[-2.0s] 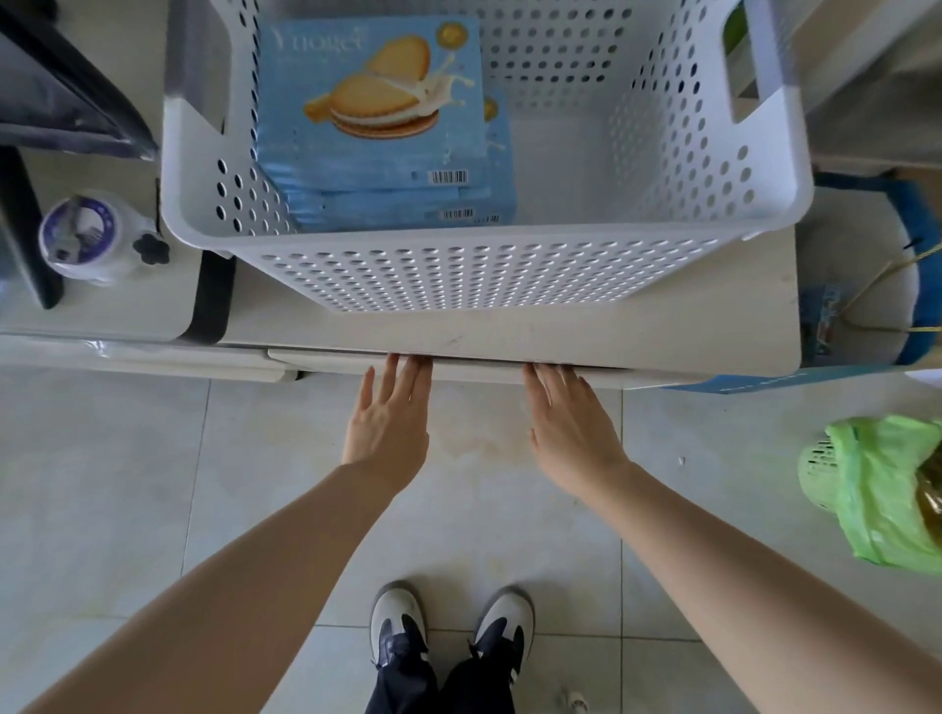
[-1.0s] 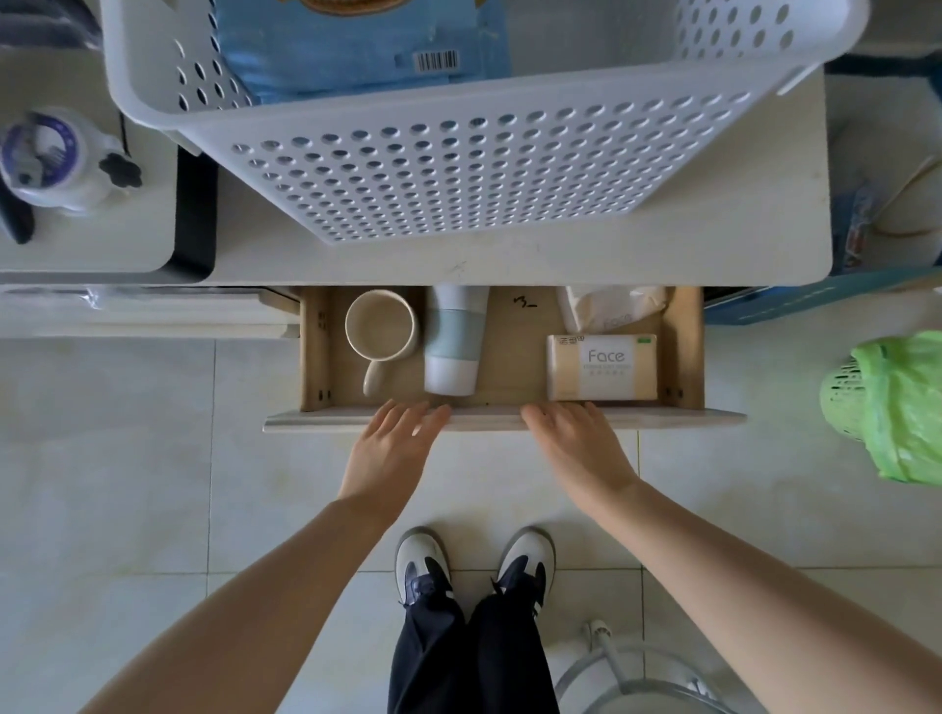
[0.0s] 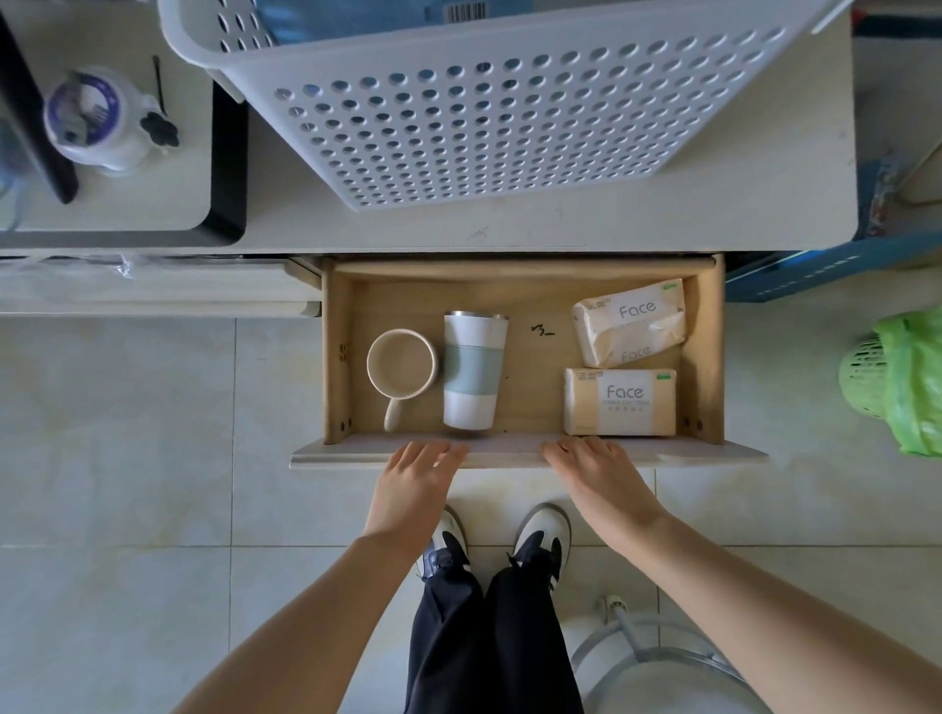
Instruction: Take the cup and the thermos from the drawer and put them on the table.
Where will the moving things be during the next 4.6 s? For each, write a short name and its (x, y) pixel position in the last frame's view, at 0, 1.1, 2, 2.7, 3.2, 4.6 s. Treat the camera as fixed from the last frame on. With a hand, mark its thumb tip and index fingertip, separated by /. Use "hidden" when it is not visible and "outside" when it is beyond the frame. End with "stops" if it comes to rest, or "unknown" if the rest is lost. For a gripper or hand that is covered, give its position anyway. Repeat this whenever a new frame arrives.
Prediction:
cream mug: (402, 367) (402, 367) (398, 344) (273, 286) hidden hidden
white thermos with grey-green band: (474, 369) (471, 369) (482, 354) (464, 322) hidden hidden
left hand: (427, 497)/(456, 456) (418, 411)/(375, 390) (381, 369)/(386, 394) (241, 373)/(264, 421) unknown
right hand: (608, 493)/(565, 466) (459, 366)/(506, 350) (440, 340)/(494, 334) (371, 368)/(498, 262) unknown

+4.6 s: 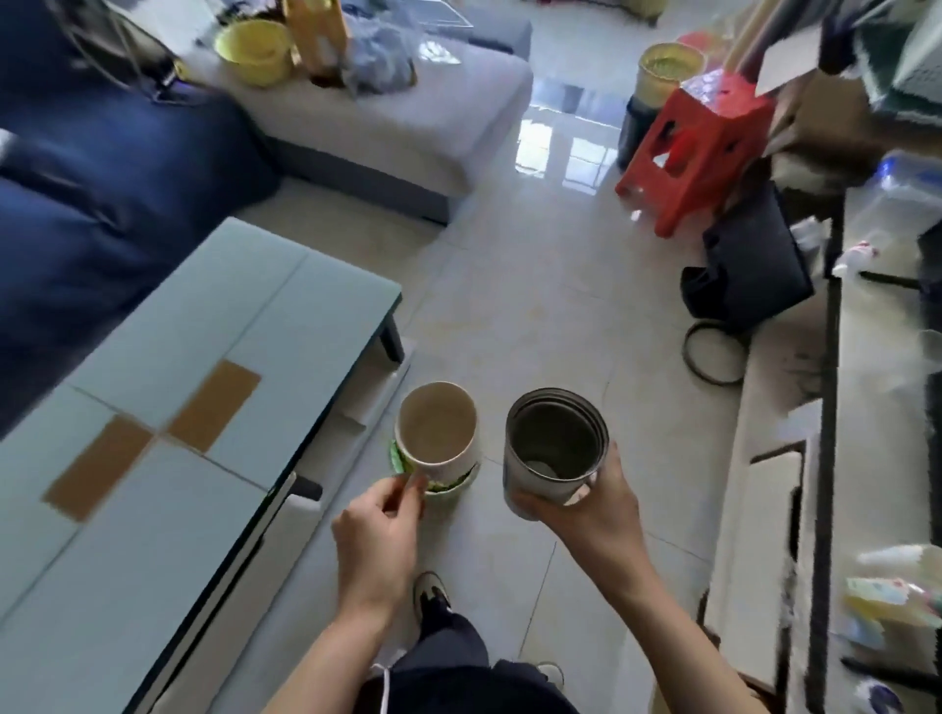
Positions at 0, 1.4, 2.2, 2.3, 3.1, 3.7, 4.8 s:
cream mug: (437, 430) outside outside outside outside outside outside
white thermos with grey-green band: (552, 450) (104, 444) outside outside (51, 503) (50, 469) (93, 445)
left hand: (418, 476)/(426, 497) (35, 599)/(57, 607) outside outside outside/(3, 612) outside outside
right hand: (514, 500)/(563, 440) (73, 494)/(43, 430) outside outside (17, 541)/(13, 496) (19, 504)/(21, 462) (64, 479)/(65, 437)

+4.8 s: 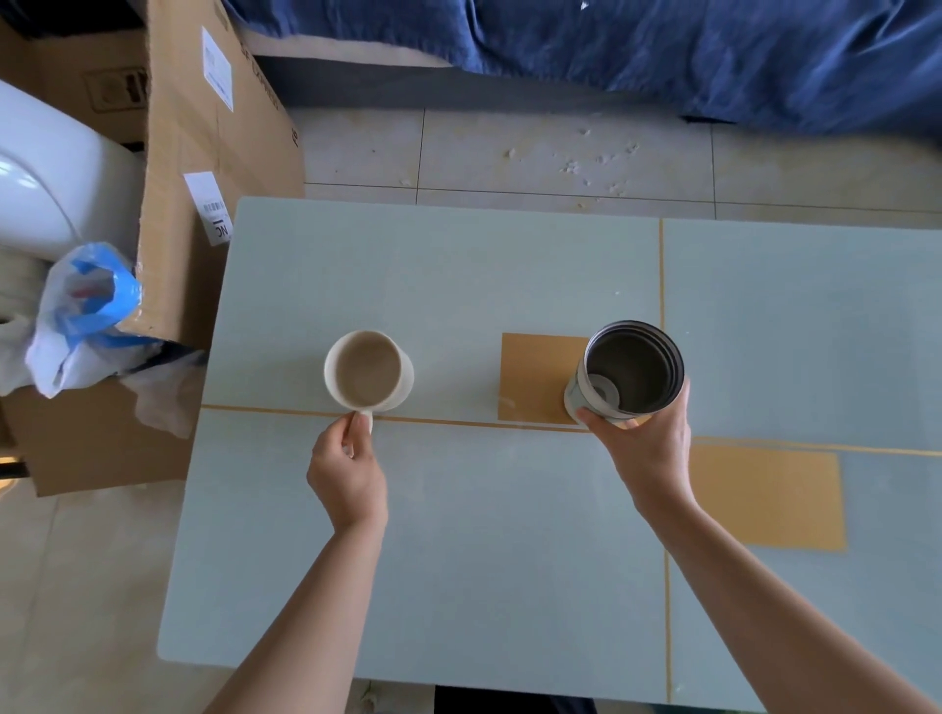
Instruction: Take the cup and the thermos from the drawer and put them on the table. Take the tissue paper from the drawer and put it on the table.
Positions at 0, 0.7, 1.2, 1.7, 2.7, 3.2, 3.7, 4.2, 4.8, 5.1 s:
left hand: (356, 416)/(363, 421) (379, 445)/(351, 417) (418, 531)/(411, 493) outside unknown
right hand: (582, 411)/(646, 361) (603, 436)/(637, 401) (717, 630)/(735, 565) outside unknown

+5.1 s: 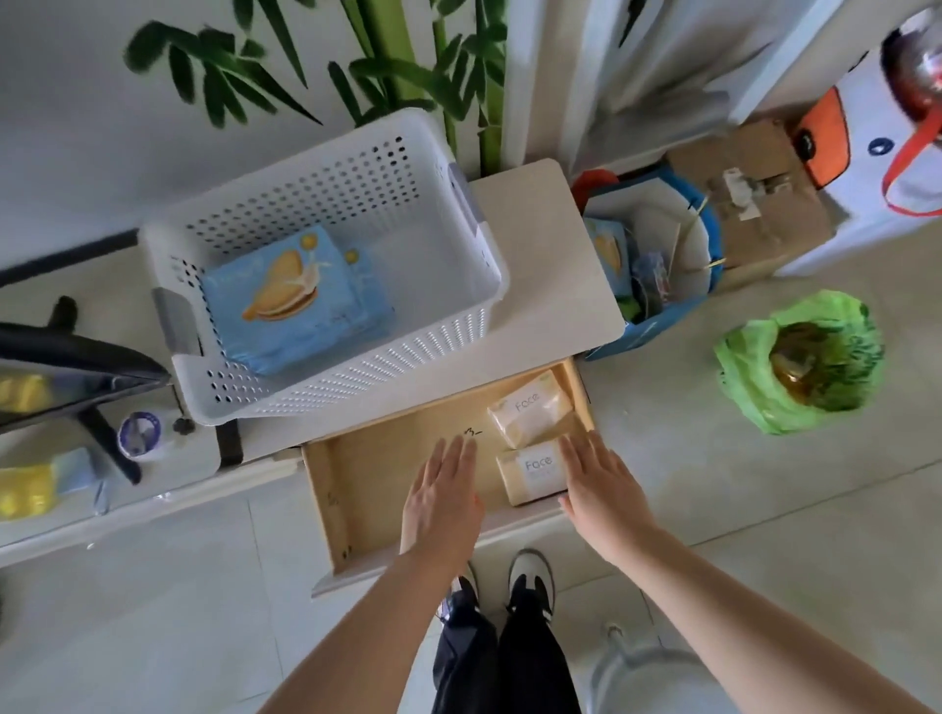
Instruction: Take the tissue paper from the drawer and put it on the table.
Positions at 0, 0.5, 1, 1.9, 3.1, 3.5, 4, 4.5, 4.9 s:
crumpled beige Face tissue pack: (528, 408) (528, 408) (534, 408) (517, 409) (283, 619) outside hidden hidden hidden
neat beige Face tissue pack: (534, 471) (534, 471) (532, 472) (536, 472) (497, 626) hidden hidden hidden hidden
left hand: (473, 479)/(468, 425) (508, 426)/(501, 401) (506, 419)/(502, 404) (496, 430)/(485, 418) outside/(216, 686) unknown
right hand: (560, 487)/(567, 429) (544, 470)/(543, 420) (533, 477)/(538, 440) (531, 477)/(542, 438) (508, 594)/(526, 576) unknown

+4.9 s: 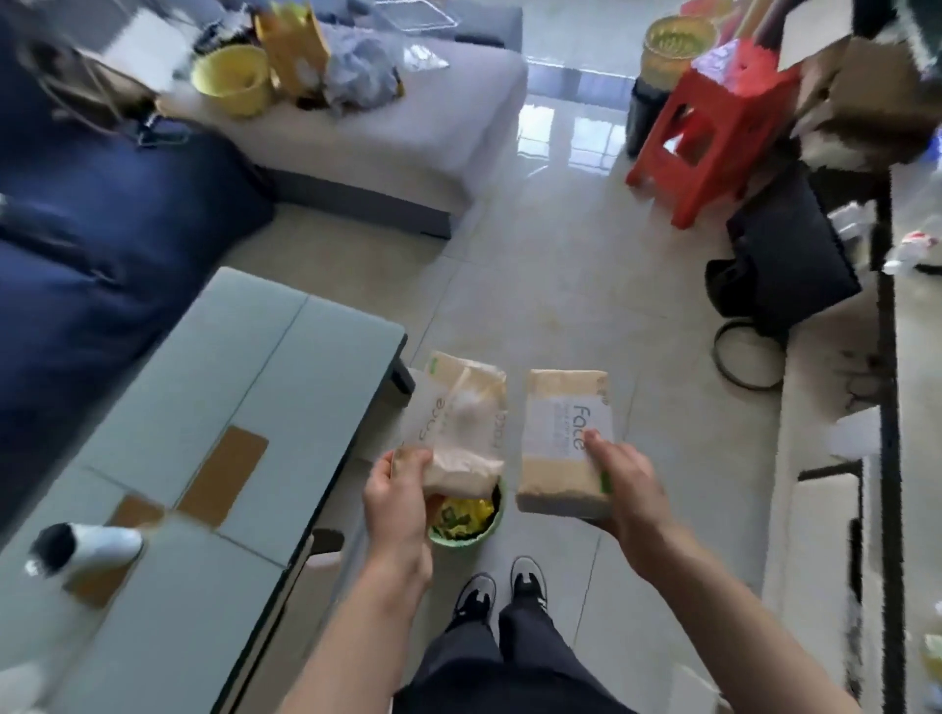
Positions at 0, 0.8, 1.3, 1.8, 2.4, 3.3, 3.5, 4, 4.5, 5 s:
crumpled beige Face tissue pack: (456, 424) (145, 647) outside outside outside (63, 646) (59, 632) (58, 632) (63, 624) (62, 624)
neat beige Face tissue pack: (565, 442) (245, 544) (102, 611) (49, 595) (120, 565) (167, 507) (162, 500) (157, 485) stops
left hand: (425, 455)/(425, 447) (143, 694)/(137, 686) outside outside outside (64, 667)/(67, 669) (63, 648)/(66, 653) (69, 646)/(69, 660) (63, 652)/(67, 652) (54, 666)/(47, 673)
right hand: (585, 432)/(576, 446) (254, 523)/(270, 534) (119, 588)/(133, 595) (65, 581)/(78, 583) (128, 557)/(138, 553) (176, 497)/(181, 499) (171, 488)/(175, 490) (157, 484)/(181, 469) (157, 485)/(176, 474) (168, 477)/(180, 459)

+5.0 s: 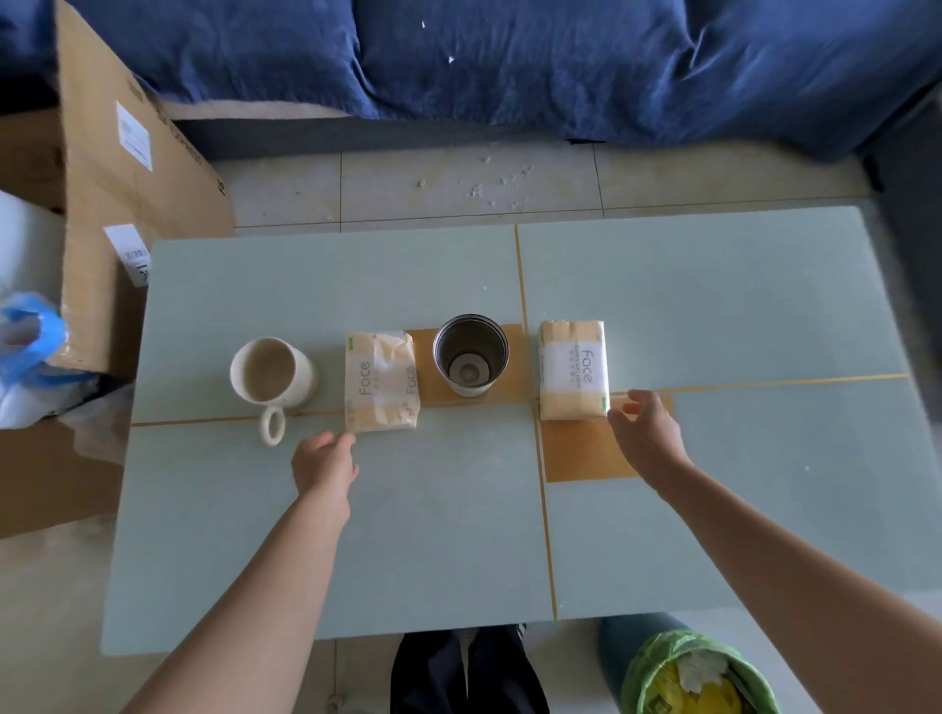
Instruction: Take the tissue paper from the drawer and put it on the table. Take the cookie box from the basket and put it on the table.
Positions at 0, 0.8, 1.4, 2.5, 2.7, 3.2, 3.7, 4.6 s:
left hand: (352, 435)/(346, 439) (497, 559)/(507, 531) outside unknown
right hand: (615, 410)/(631, 395) outside/(817, 649) outside unknown

